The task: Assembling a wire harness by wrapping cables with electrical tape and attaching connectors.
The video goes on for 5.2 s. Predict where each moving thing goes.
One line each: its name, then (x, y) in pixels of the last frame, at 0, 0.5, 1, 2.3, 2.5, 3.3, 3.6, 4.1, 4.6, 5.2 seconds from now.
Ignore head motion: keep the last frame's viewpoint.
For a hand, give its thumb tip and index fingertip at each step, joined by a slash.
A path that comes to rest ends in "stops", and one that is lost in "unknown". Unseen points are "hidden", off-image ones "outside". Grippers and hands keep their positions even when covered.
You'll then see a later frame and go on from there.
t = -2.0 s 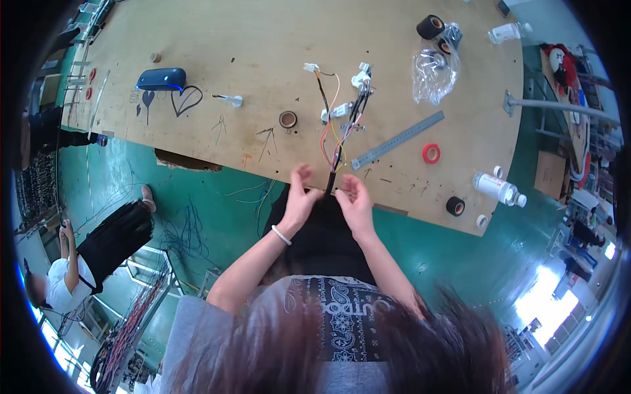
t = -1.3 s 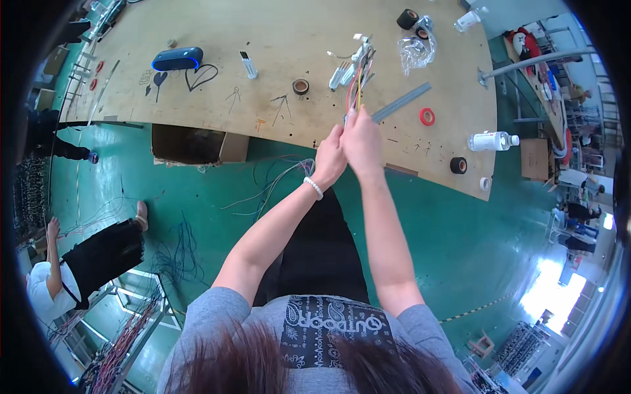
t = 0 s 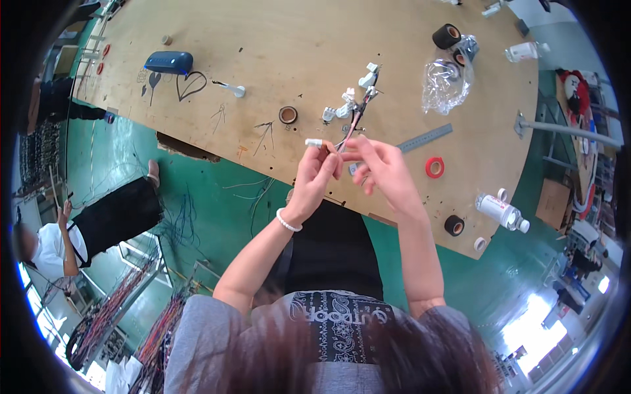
black-sleeved wire harness with white connectors: (340, 146) (331, 156) (318, 170) (347, 146) (352, 146) (346, 147) (346, 140) (339, 151) (354, 130) (313, 170)
left hand: (333, 154)/(333, 153) (330, 170)/(327, 169) (307, 175)/(304, 179) (350, 140)/(345, 141) (352, 138)/(346, 139) (349, 156)/(345, 150) (352, 139)/(336, 132) (349, 142)/(345, 139) (356, 139)/(352, 138) (349, 114)/(352, 117)
right hand: (364, 136)/(353, 144) (392, 78)/(383, 77) (355, 111)/(359, 106) (364, 122)/(367, 114) (369, 116)/(373, 111) (364, 117)/(365, 109) (360, 106)/(360, 96) (365, 112)/(356, 99) (377, 120)/(373, 107) (341, 107)/(336, 100)

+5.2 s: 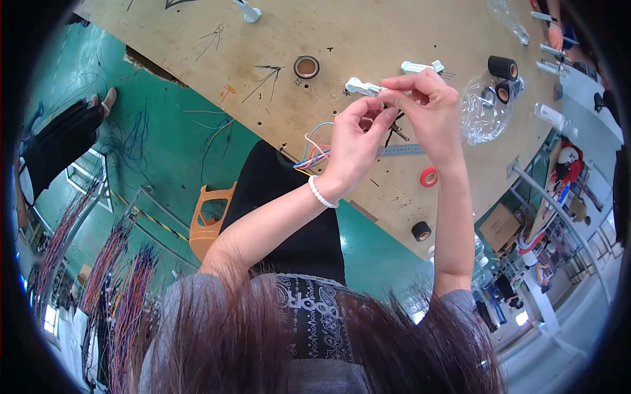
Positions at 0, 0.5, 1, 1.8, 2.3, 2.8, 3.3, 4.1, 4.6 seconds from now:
black-sleeved wire harness with white connectors: (323, 155) (322, 158) (358, 141) (333, 150) (310, 160) (295, 183) (267, 212) (220, 268) (217, 314)
left hand: (394, 108)/(393, 110) (394, 107)/(394, 115) (359, 120)/(354, 110) (310, 170)/(309, 170) (281, 193)/(279, 188) (279, 195)/(278, 189) (235, 247)/(234, 238) (191, 306)/(193, 301) (207, 322)/(208, 318)
right hand: (391, 96)/(388, 84) (396, 89)/(398, 82) (417, 97)/(421, 84) (333, 95)/(347, 107) (304, 166)/(288, 167) (324, 145)/(313, 147) (307, 171)/(297, 174) (220, 286)/(217, 278) (210, 321)/(208, 316)

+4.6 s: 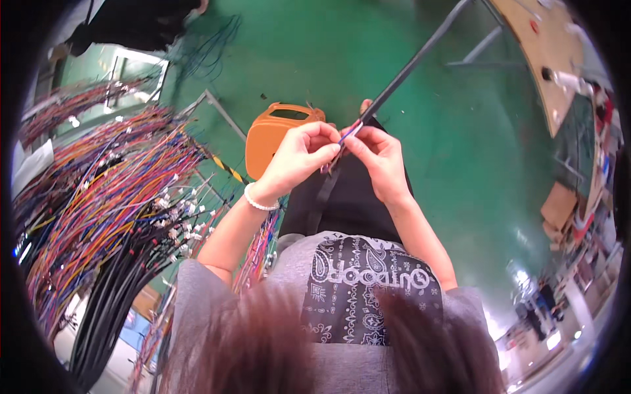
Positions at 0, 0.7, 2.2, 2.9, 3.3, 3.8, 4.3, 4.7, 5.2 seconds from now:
black-sleeved wire harness with white connectors: (399, 79) (437, 73) (439, 70) (438, 45) (432, 41) outside outside outside outside
left hand: (337, 146)/(339, 142) (366, 148)/(364, 147) (361, 164)/(365, 172) (345, 161)/(347, 178) (338, 157)/(332, 170) (305, 121)/(300, 128) (313, 43)/(301, 42) outside outside
right hand: (351, 138)/(344, 134) (370, 145)/(367, 143) (351, 181)/(347, 184) (342, 193)/(342, 177) (457, 2)/(441, 3) outside outside outside outside

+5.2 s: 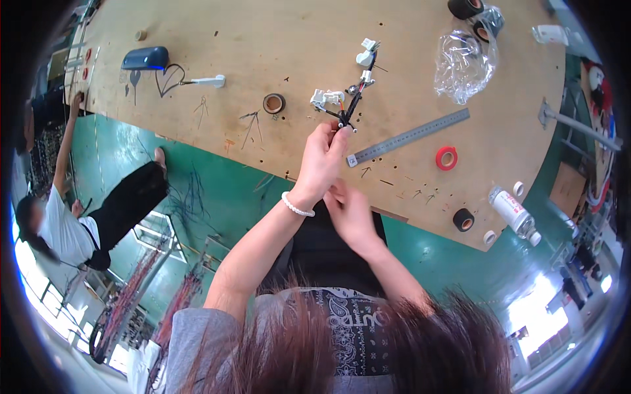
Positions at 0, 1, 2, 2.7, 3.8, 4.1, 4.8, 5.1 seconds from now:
black-sleeved wire harness with white connectors: (335, 138) (344, 130) (356, 121) (343, 149) (346, 141) (339, 142) (342, 141) (339, 147)
left hand: (347, 129)/(347, 133) (352, 131)/(356, 133) (349, 127)/(349, 122) (345, 130)/(350, 133) (341, 140)/(340, 138) (339, 144)/(338, 138) (335, 142)/(330, 142) (334, 141)/(331, 144)
right hand: (338, 181)/(337, 175) (336, 80)/(332, 72) (340, 85)/(350, 77) (365, 124)/(357, 124) (355, 137)/(349, 130) (354, 135)/(346, 131) (349, 137)/(342, 133) (349, 136)/(342, 134)

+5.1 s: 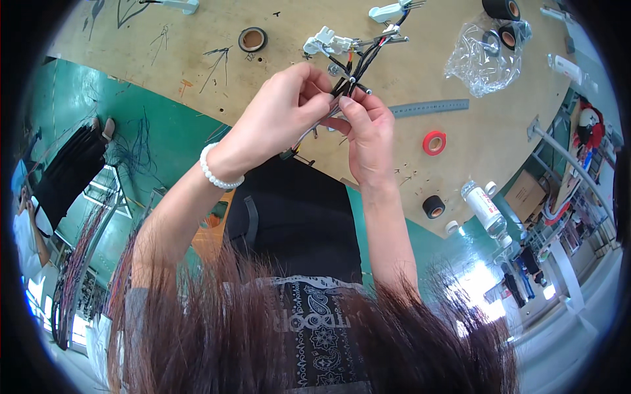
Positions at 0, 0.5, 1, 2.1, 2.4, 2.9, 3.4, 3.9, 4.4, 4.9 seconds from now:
black-sleeved wire harness with white connectors: (330, 106) (336, 103) (327, 106) (321, 130) (319, 104) (333, 92) (327, 105) (331, 93) (343, 80) (346, 81)
black electrical tape roll: (252, 39) (252, 39) (252, 39) (255, 39) (322, 115) (375, 123) (372, 112) (357, 96) (333, 91) (321, 69)
left hand: (326, 99)/(320, 101) (328, 107)/(325, 105) (324, 96)/(318, 96) (368, 97)/(367, 92) (345, 99)/(328, 75) (353, 126)/(351, 111) (346, 117)/(335, 100) (339, 89)/(340, 85) (343, 99)/(335, 91) (330, 77)/(334, 96)
right hand: (347, 96)/(337, 92) (349, 90)/(339, 87) (336, 90)/(321, 89) (260, 55)/(268, 35) (318, 127)/(328, 108) (374, 145)/(375, 133) (381, 126)/(379, 123) (371, 104)/(365, 97) (338, 105)/(353, 96) (346, 94)/(337, 78)

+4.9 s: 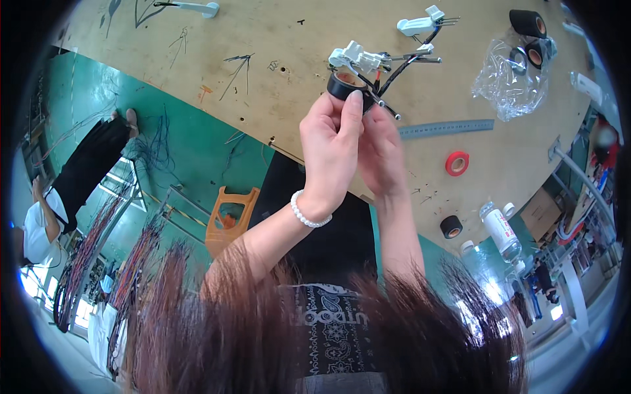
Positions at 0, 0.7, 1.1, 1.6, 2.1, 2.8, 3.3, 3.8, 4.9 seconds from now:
black-sleeved wire harness with white connectors: (371, 98) (346, 116) (368, 107) (348, 120) (361, 109) (393, 81) (357, 117) (356, 113) (342, 142)
black electrical tape roll: (345, 86) (364, 123) (346, 88) (386, 125) (343, 90) (355, 112) (364, 128) (331, 102) (354, 161)
left hand: (354, 93)/(357, 114) (366, 134)/(350, 111) (353, 89)/(356, 113) (354, 112)/(349, 115) (351, 92)/(347, 121) (363, 131)/(345, 125) (352, 104)/(345, 124) (353, 114)/(347, 119) (331, 157)/(327, 161)
right hand: (370, 111)/(361, 92) (358, 135)/(374, 115) (362, 118)/(368, 113) (383, 136)/(412, 149) (371, 139)/(387, 129) (346, 111)/(340, 94) (367, 132)/(360, 116) (392, 139)/(382, 116) (356, 155)/(352, 145)

